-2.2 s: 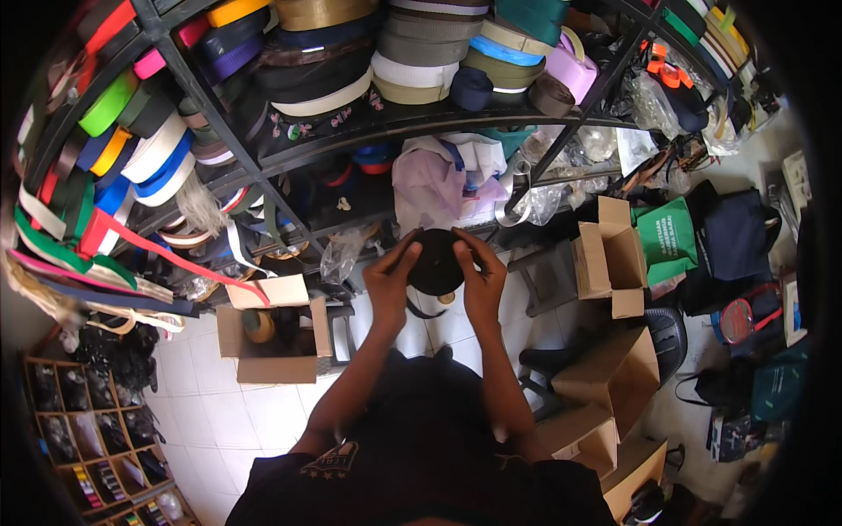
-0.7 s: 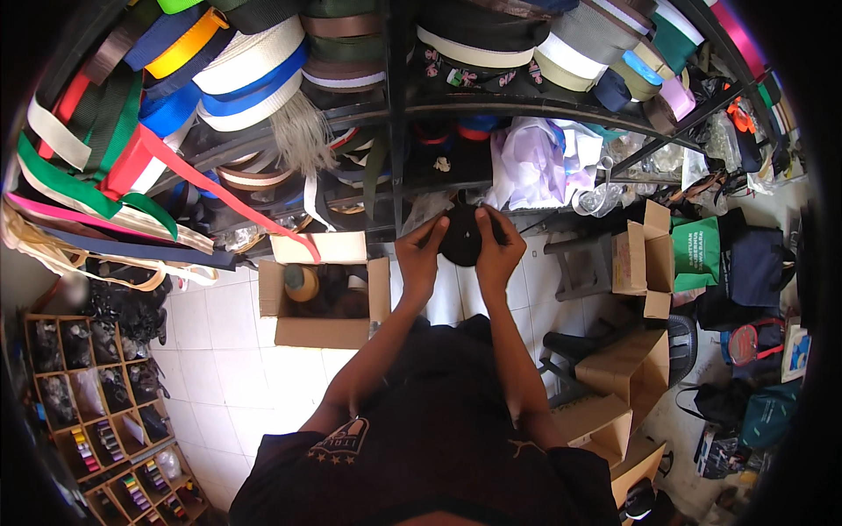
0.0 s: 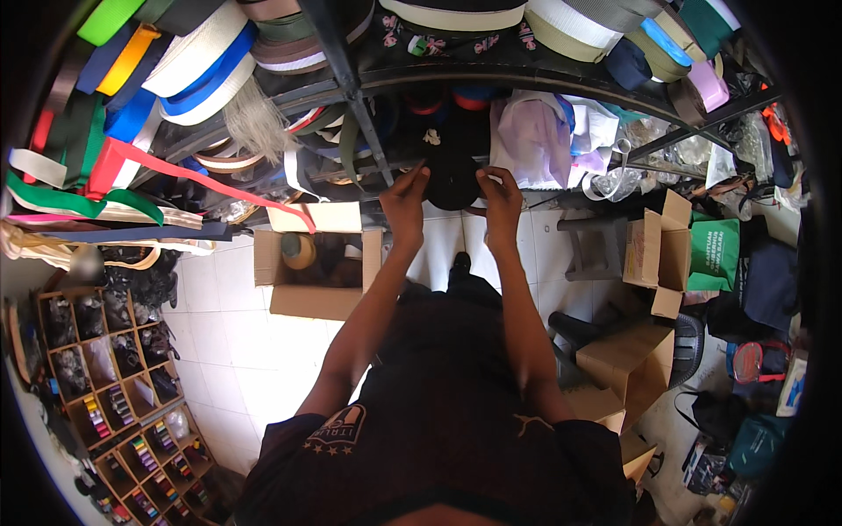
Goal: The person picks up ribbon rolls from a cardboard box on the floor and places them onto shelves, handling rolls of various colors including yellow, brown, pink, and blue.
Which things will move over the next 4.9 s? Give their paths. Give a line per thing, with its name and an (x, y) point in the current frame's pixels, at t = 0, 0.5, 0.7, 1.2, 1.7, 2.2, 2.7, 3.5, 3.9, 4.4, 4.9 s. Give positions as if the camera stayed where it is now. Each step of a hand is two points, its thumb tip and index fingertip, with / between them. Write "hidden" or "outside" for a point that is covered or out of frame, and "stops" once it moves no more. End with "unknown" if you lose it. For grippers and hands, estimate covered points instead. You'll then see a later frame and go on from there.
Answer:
black ribbon roll: (451, 181) (470, 139) (474, 137) (473, 125) (466, 137) stops
tan ribbon roll: (297, 250) (297, 250) (297, 250) (297, 250) (297, 250) (297, 250) (297, 252) (301, 279) (303, 276) (295, 275) (306, 277)
left hand: (426, 172)/(421, 163) (441, 131)/(433, 129) (464, 138)/(445, 124) (475, 149)/(445, 121) (393, 225)/(393, 224) (323, 247)/(291, 255) (327, 245)/(292, 263) (335, 287)/(308, 265) (327, 287)/(305, 265) (329, 290)/(301, 258) (337, 291)/(307, 267)
right hand: (487, 169)/(484, 168) (464, 167)/(480, 155) (461, 171)/(489, 152) (470, 150)/(495, 133) (474, 166)/(503, 148) (464, 236)/(483, 222) (471, 263)/(486, 249) (346, 276)/(353, 259) (356, 280)/(357, 262) (326, 271)/(332, 248) (329, 264)/(335, 264)

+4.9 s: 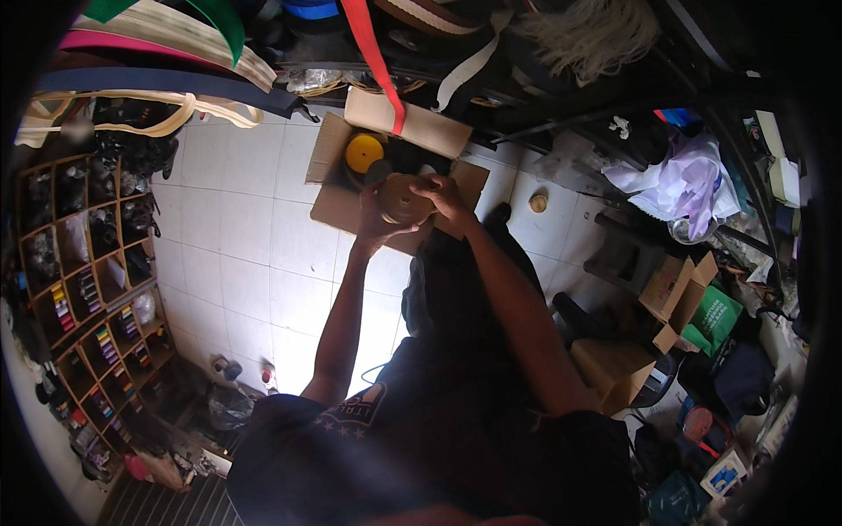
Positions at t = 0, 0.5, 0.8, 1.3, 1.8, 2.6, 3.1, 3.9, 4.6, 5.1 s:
tan ribbon roll: (404, 200) (427, 197) (458, 205) (496, 205) (567, 260) (654, 295) (649, 288) (635, 260) (626, 266) (656, 286)
left hand: (415, 221)/(386, 180) (402, 191)/(401, 184) (426, 180)/(435, 184) (434, 182)/(447, 184) (497, 199)/(503, 198) (611, 230)/(593, 221) (614, 224)/(592, 208) (605, 189)/(592, 205) (607, 208)/(588, 196) (623, 217)/(608, 216)
right hand: (412, 184)/(413, 186) (428, 181)/(429, 166) (454, 184)/(449, 171) (489, 197)/(505, 173) (541, 221)/(540, 195) (622, 250)/(628, 225) (610, 249)/(618, 222) (613, 218)/(611, 206) (602, 225)/(607, 209) (630, 237)/(630, 222)

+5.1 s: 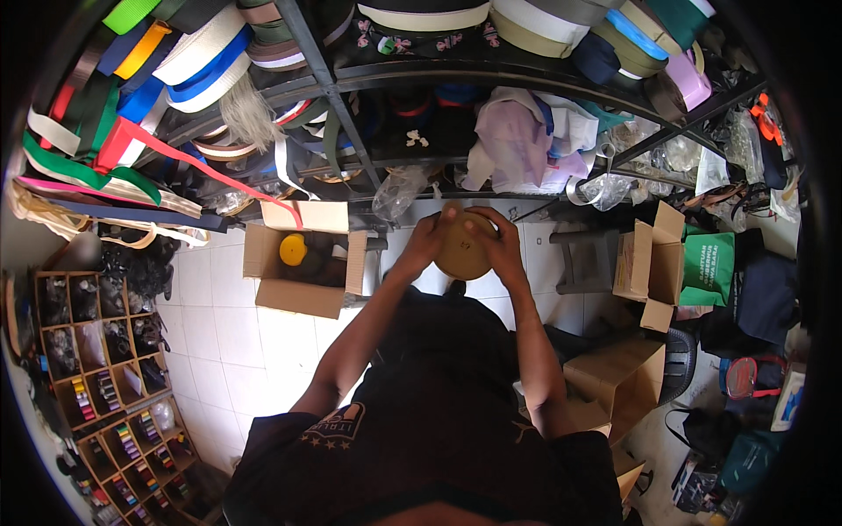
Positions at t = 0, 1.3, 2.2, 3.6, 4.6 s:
tan ribbon roll: (464, 245) (468, 245) (440, 221) (458, 131) (452, 127)
left hand: (450, 208)/(457, 218) (457, 203)/(456, 209) (427, 176)/(433, 196) (438, 129)/(431, 112) (442, 134)/(422, 119)
right hand: (470, 223)/(472, 211) (467, 224)/(469, 209) (435, 232)/(474, 193) (448, 161)/(491, 131) (436, 136)/(483, 118)

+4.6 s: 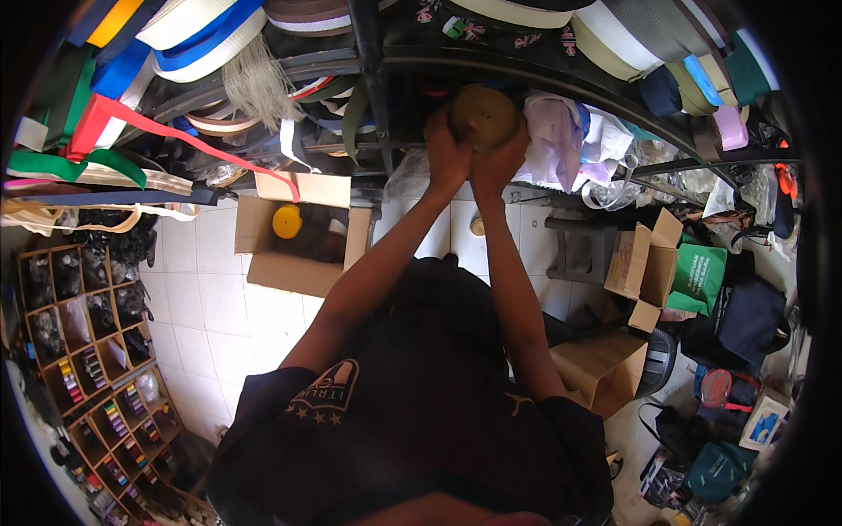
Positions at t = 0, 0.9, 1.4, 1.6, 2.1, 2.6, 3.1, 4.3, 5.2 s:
black ribbon roll: hidden (478, 113) (487, 111) (503, 125) (490, 116) (491, 131) (489, 122) stops
tan ribbon roll: (483, 117) (437, 180) (444, 177) (463, 157) (458, 114) (462, 131) stops
yellow ribbon roll: (287, 222) (287, 222) (287, 222) (287, 222) (287, 222) (287, 222) (287, 222) (302, 217) (311, 235)
left hand: (471, 123)/(450, 102) (412, 181)/(401, 166) (422, 175)/(410, 157) (444, 153)/(433, 135) (460, 108)/(463, 93) (460, 123)/(469, 104) (466, 138)/(462, 113) (324, 223)/(285, 217) (337, 251)/(294, 217)
right hand: (466, 125)/(518, 112) (457, 125)/(504, 99) (466, 124)/(508, 100) (479, 137)/(524, 109) (467, 132)/(508, 98) (473, 152)/(515, 112) (474, 144)/(512, 106) (509, 202)/(544, 193) (364, 245)/(370, 213)

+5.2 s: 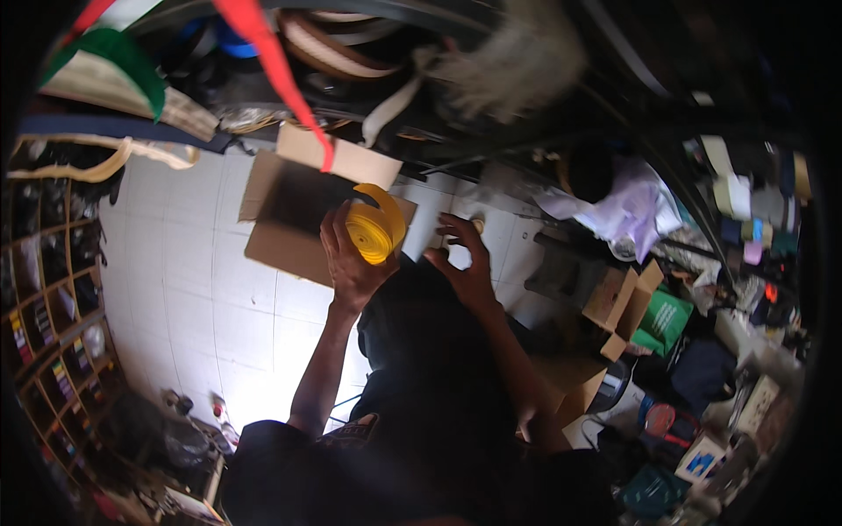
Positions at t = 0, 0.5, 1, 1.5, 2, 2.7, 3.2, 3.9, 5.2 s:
yellow ribbon roll: (372, 230) (527, 265) (564, 302) (574, 284) (573, 266) (576, 253) (571, 255) (564, 265) (560, 269)
left hand: (390, 251)/(351, 201) (516, 298)/(511, 236) (567, 271)/(576, 242) (566, 266)/(566, 244) (566, 254)/(553, 231) (557, 245)/(546, 228) (552, 244)/(536, 221) (559, 261)/(546, 242) (556, 253)/(540, 235)
right hand: (433, 255)/(447, 221) (517, 272)/(546, 231) (556, 295)/(581, 243) (580, 273)/(596, 243) (584, 256)/(591, 240) (582, 252)/(593, 236) (585, 251)/(592, 234) (602, 238)/(592, 229) (576, 238)/(567, 232)

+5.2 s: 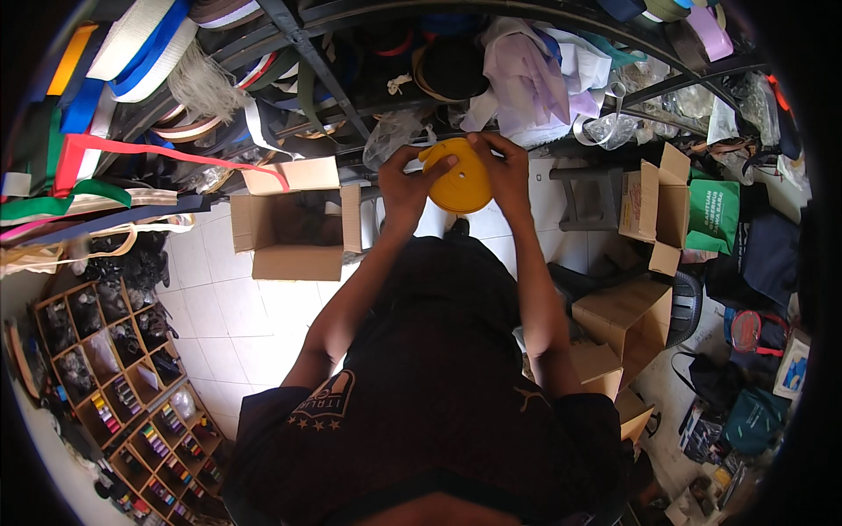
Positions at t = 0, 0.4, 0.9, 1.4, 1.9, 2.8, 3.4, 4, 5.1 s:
yellow ribbon roll: (459, 175) (446, 95) (463, 63) (458, 54) (449, 61) stops
large dark brown ribbon roll: hidden hidden hidden (278, 224) (278, 224) (297, 224) (264, 226) (274, 210) (393, 186)
left hand: (452, 162)/(436, 155) (457, 101)/(424, 74) (474, 65)/(443, 44) (466, 67)/(426, 45) (320, 222)/(316, 224) (308, 214)/(295, 230) (278, 224)/(261, 230) (285, 222)/(268, 207) (349, 171)/(341, 146)
right hand: (470, 137)/(467, 138) (471, 76)/(485, 71) (454, 96)/(489, 51) (453, 77)/(491, 38) (463, 123)/(515, 97) (492, 230)/(505, 205) (462, 220)/(467, 200) (306, 215)/(306, 168) (377, 180)/(367, 124)

